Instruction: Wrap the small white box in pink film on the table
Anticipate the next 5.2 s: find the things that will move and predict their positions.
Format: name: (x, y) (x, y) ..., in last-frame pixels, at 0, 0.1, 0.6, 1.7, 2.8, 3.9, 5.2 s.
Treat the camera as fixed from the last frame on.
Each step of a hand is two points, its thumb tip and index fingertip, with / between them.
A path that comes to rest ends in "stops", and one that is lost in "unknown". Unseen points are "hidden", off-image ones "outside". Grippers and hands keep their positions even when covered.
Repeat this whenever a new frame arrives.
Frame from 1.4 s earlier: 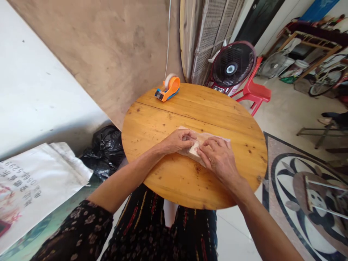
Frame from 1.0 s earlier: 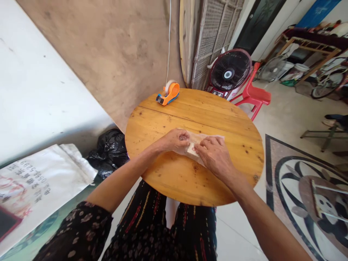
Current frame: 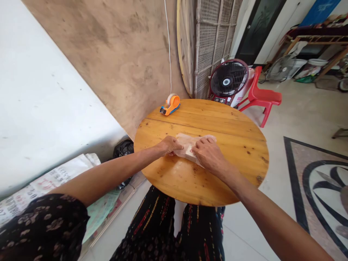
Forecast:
small white box: (190, 151) (190, 151) (191, 151) hidden hidden (196, 154) (198, 157)
translucent pink film: (190, 146) (190, 146) (189, 147) (195, 143) (196, 143) (201, 151) (199, 146)
left hand: (185, 148)/(179, 147) (185, 148)/(180, 145) (184, 148)/(181, 147) (190, 147)/(189, 146) (190, 151)/(194, 151) (189, 154)/(193, 155) (195, 156)/(198, 158)
right hand: (195, 152)/(196, 153) (195, 152)/(196, 153) (195, 151)/(196, 153) (196, 151)/(196, 153) (195, 151)/(196, 150) (209, 163)/(215, 160) (202, 151)/(203, 159)

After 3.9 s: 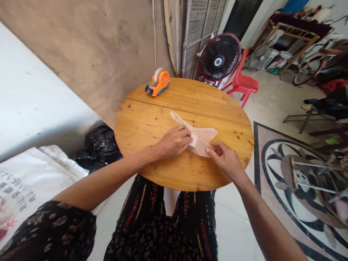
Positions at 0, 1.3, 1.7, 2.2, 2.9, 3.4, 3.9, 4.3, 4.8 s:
translucent pink film: (198, 138) (198, 133) (195, 133) (193, 129) (192, 131) (192, 130) (193, 131) (192, 130) (194, 126)
left hand: (186, 142)/(190, 143) (193, 144)/(194, 146) (188, 140)/(194, 139) (187, 140)/(190, 141) (186, 143)/(189, 141) (189, 141)/(189, 142) (191, 138)/(187, 142) stops
right hand: (207, 150)/(211, 146) (202, 138)/(202, 146) (196, 134)/(197, 142) (193, 136)/(194, 143) (192, 144)/(188, 142) (194, 146)/(186, 140) (212, 130)/(209, 127) (204, 128)/(197, 125) (195, 118)/(196, 121)

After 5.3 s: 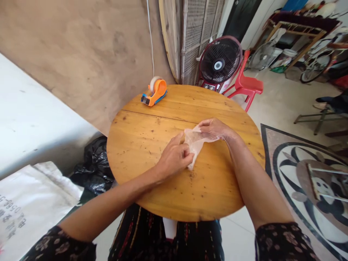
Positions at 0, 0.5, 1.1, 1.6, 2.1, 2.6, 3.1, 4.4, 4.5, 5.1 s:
right hand: (198, 131)/(197, 131) (195, 131)/(193, 130) (194, 127)/(194, 130) (197, 128)/(195, 126) (218, 116)/(216, 113) (215, 142)/(209, 140) (204, 134)/(199, 136) (200, 134)/(205, 126) (198, 133)/(203, 130) (195, 130)/(199, 131)

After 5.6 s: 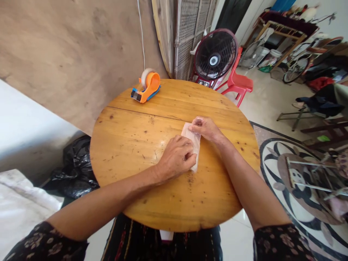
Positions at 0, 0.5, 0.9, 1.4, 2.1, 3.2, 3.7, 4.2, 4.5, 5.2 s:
small white box: (194, 150) (194, 150) (194, 150) (195, 150) (194, 151) (191, 161) (189, 165) (182, 168) (184, 171) (186, 167)
translucent pink film: (193, 144) (193, 144) (193, 146) (192, 145) (192, 144) (191, 157) (188, 161) (182, 165) (184, 169) (186, 165)
left hand: (191, 154)/(187, 160) (192, 155)/(185, 160) (193, 156)/(186, 161) (193, 155)/(191, 156) (189, 158)/(191, 157) (189, 158)/(184, 157) (188, 161)/(184, 160) (179, 170)/(189, 149) (178, 169)/(181, 167) (176, 172)/(188, 159)
right hand: (189, 128)/(194, 128) (189, 130)/(193, 129) (189, 130)/(193, 130) (188, 130)/(190, 130) (188, 128)/(193, 127) (193, 153)/(199, 155) (189, 165)/(196, 168) (186, 172)/(188, 166) (188, 184)/(184, 171) (193, 191)/(184, 175)

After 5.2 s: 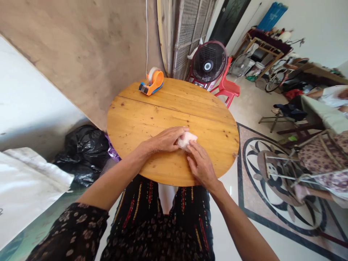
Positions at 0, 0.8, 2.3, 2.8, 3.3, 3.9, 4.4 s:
left hand: (179, 145)/(188, 136) (182, 139)/(182, 134) (184, 135)/(182, 118) (187, 139)/(188, 127) (187, 139)/(189, 133) stops
right hand: (191, 158)/(185, 145) (188, 148)/(191, 133) (188, 135)/(192, 123) (189, 137)/(193, 124) (189, 136)/(192, 124) (190, 133)/(190, 127) (188, 129)/(186, 130)

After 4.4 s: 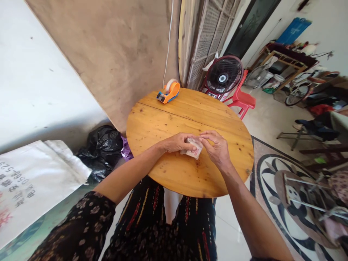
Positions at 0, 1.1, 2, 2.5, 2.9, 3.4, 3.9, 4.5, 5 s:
left hand: (198, 150)/(201, 144) (197, 144)/(199, 144) (198, 146)/(200, 139) (198, 150)/(201, 140) (194, 152)/(200, 140) (197, 151)/(199, 144) (193, 135)/(194, 131) (193, 145)/(198, 141) (188, 134)/(191, 127)
right hand: (201, 138)/(198, 139) (198, 153)/(194, 148) (197, 153)/(204, 141) (196, 154)/(203, 141) (196, 154)/(200, 145) (198, 152)/(200, 148) (202, 147)/(204, 141) (196, 153)/(203, 139) (196, 153)/(204, 139)

